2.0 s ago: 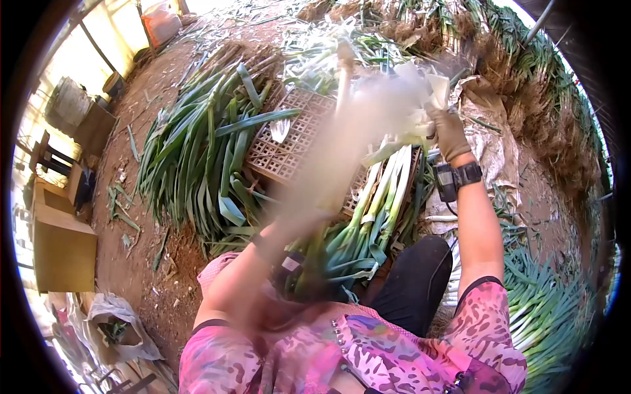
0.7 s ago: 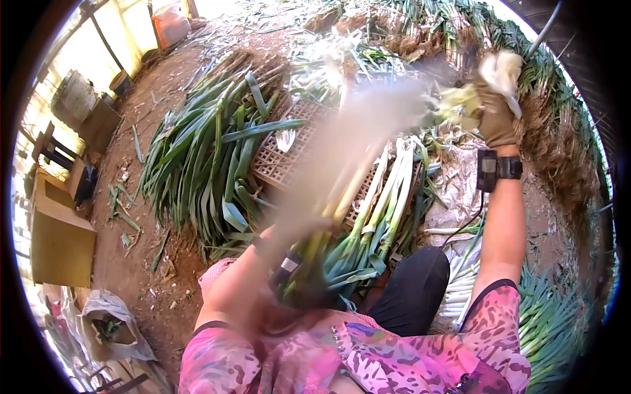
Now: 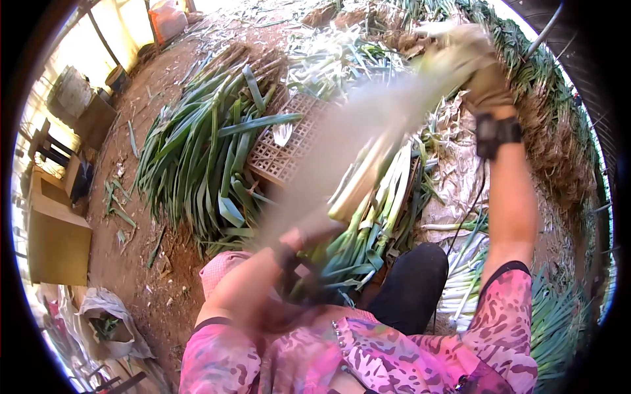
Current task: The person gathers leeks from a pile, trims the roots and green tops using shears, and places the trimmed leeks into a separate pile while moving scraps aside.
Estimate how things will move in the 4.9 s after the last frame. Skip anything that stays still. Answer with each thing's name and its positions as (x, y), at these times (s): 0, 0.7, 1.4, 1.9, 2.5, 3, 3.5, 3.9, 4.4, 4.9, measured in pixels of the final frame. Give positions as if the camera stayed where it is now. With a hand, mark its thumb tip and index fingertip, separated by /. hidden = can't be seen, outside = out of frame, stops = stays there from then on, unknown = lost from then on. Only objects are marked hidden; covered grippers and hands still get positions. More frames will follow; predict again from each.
bunch of peeled leeks: (347, 202) (279, 169) (319, 170) (292, 169) (39, 157) (479, 308) (554, 375) (511, 393) hidden hidden
bunch of peeled leeks: (375, 219) (375, 219) (375, 219) (375, 219) (375, 219) (375, 219) (375, 219) (375, 219) (375, 219) (395, 212)
left hand: (346, 225)/(342, 218) (291, 181)/(291, 184) (324, 199)/(321, 192) (308, 185)/(308, 174) unknown
right hand: (450, 64)/(449, 61) (377, 98)/(381, 95) (333, 146)/(337, 144) (323, 182)/(322, 156) (406, 276)/(415, 252) (492, 291)/(496, 289) (533, 385)/(539, 390) outside (528, 374)/(529, 378) (409, 217)/(412, 212)

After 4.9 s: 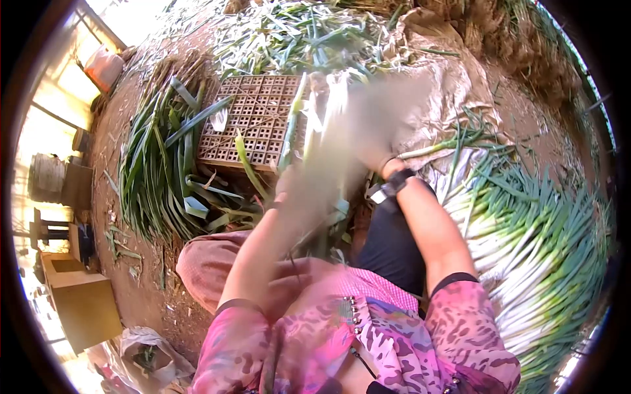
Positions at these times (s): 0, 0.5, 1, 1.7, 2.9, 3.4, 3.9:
bunch of peeled leeks: (325, 148) (334, 155) (313, 177) (253, 172) (193, 185) (199, 175) (219, 167)
handful of leek leaf scraps: hidden hidden hidden (296, 125) (307, 123) (276, 118) (178, 16)
left hand: (322, 179)/(303, 169) (305, 167)/(298, 158) (288, 175)/(295, 169) (247, 152)/(244, 138) (183, 167)/(191, 171) (194, 166)/(201, 164) (214, 167)/(216, 162)
right hand: (353, 149)/(359, 144) (345, 129)/(344, 129) (309, 149)/(300, 156) (246, 201)/(250, 190) (284, 149)/(289, 137) (248, 141)/(254, 126) (186, 81)/(185, 56)

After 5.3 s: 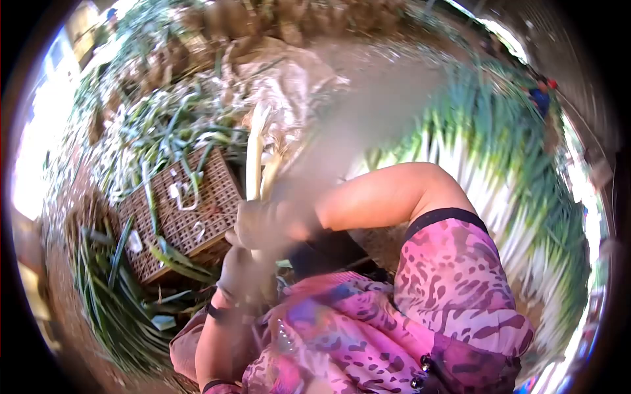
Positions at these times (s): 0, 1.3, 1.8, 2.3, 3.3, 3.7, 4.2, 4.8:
bunch of peeled leeks: (258, 222) (529, 207) (524, 207) hidden hidden hidden hidden hidden
dry tan leaf strip: hidden (537, 172) (538, 169) (551, 145) hidden hidden hidden hidden
clump of green leek leaves: hidden hidden hidden hidden (258, 269) (215, 285) (216, 280) (92, 165)
left hand: (270, 262)/(261, 232) (272, 246)/(265, 248) (254, 252)/(247, 251) (269, 243)/(264, 248) (220, 291)/(215, 296) (197, 300)/(187, 318) (230, 283)/(235, 284) (64, 196)/(62, 187)
right hand: (248, 233)/(245, 229) (517, 219)/(527, 218) (538, 180)/(541, 177) (532, 158)/(528, 149) (257, 238)/(266, 237) (226, 267)/(241, 251) (225, 279)/(238, 283) (116, 126)/(112, 111)

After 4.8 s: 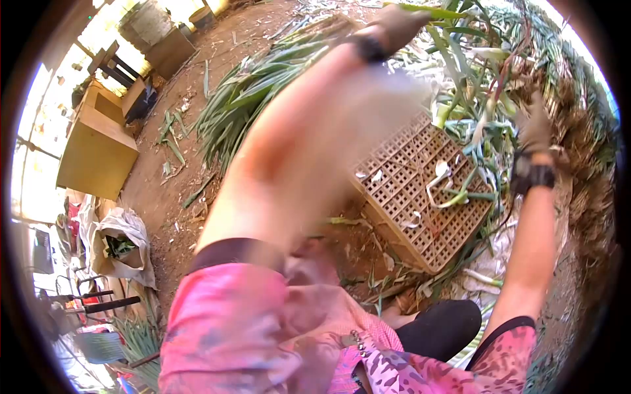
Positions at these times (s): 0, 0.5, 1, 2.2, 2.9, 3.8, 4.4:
large bundle of unpeeled leeks: (251, 94) (294, 88) (288, 78) (295, 67) (287, 72) (277, 68) (293, 69)
left hand: (416, 28)/(423, 19) (289, 68)/(280, 63) (259, 51)/(249, 54) (270, 52)/(268, 56) (289, 49)/(284, 57) (284, 67)/(285, 74) (282, 60)/(279, 71)
right hand: (521, 104)/(531, 90) (378, 112)/(382, 110) (334, 93)/(354, 88) (329, 103)/(341, 87) (331, 88)/(344, 93) (302, 57)/(311, 58) (300, 58)/(307, 54)

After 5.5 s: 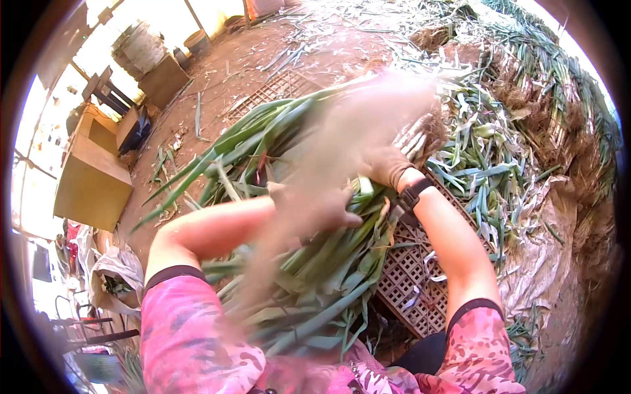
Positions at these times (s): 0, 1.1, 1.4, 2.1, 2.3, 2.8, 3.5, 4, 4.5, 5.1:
large bundle of unpeeled leeks: (315, 192) (336, 200) (339, 202) (333, 211) (330, 220) (327, 216) (321, 211) stops
metal trimming tool with hose: hidden hidden hidden hidden hidden hidden outside (439, 383) (418, 354) outside
single leek: hidden hidden hidden hidden hidden hidden hidden hidden (427, 305) (413, 356)
left hand: (353, 224)/(344, 190) (283, 134)/(271, 126) (285, 150)/(276, 142) (366, 299)/(355, 279) (377, 344)/(369, 312) (389, 376)/(391, 357) outside outside (404, 336)/(406, 315) (417, 382)/(413, 358)
right hand: (359, 165)/(369, 164) (308, 102)/(326, 93) (325, 109)/(341, 108) (408, 264)/(416, 245) (434, 311)/(451, 299) (360, 389)/(362, 386) outside (438, 380)/(441, 369) (401, 374)/(426, 360) outside

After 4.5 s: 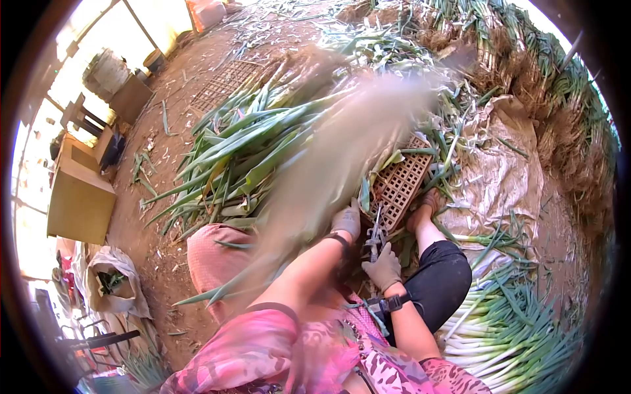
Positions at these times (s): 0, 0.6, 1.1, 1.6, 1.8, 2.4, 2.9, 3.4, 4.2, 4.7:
metal trimming tool with hose: (376, 236) (375, 266) (383, 250) (382, 282) (381, 281) (379, 274) (396, 227) (398, 213) (392, 226) (383, 247)
single leek: (367, 187) (365, 230) (373, 236) (374, 231) (376, 234) (373, 233) (378, 227) (378, 224) (383, 222) (367, 226)
left hand: (356, 222)/(351, 203) (375, 251)/(366, 233) (377, 253)/(368, 232) (367, 226)/(367, 231) (378, 234)/(375, 235) (366, 221)/(367, 230) (374, 248)/(371, 248) (373, 250)/(371, 250) (394, 214)/(382, 215) (379, 224)/(376, 223)
right hand: (365, 262)/(388, 245) (369, 286)/(375, 272) (377, 265)/(385, 258) (373, 306)/(385, 293) (374, 306)/(386, 291) (370, 298)/(382, 286) (386, 231)/(397, 228) (391, 218)/(402, 214) (385, 232)/(397, 231) (375, 266)/(387, 258)

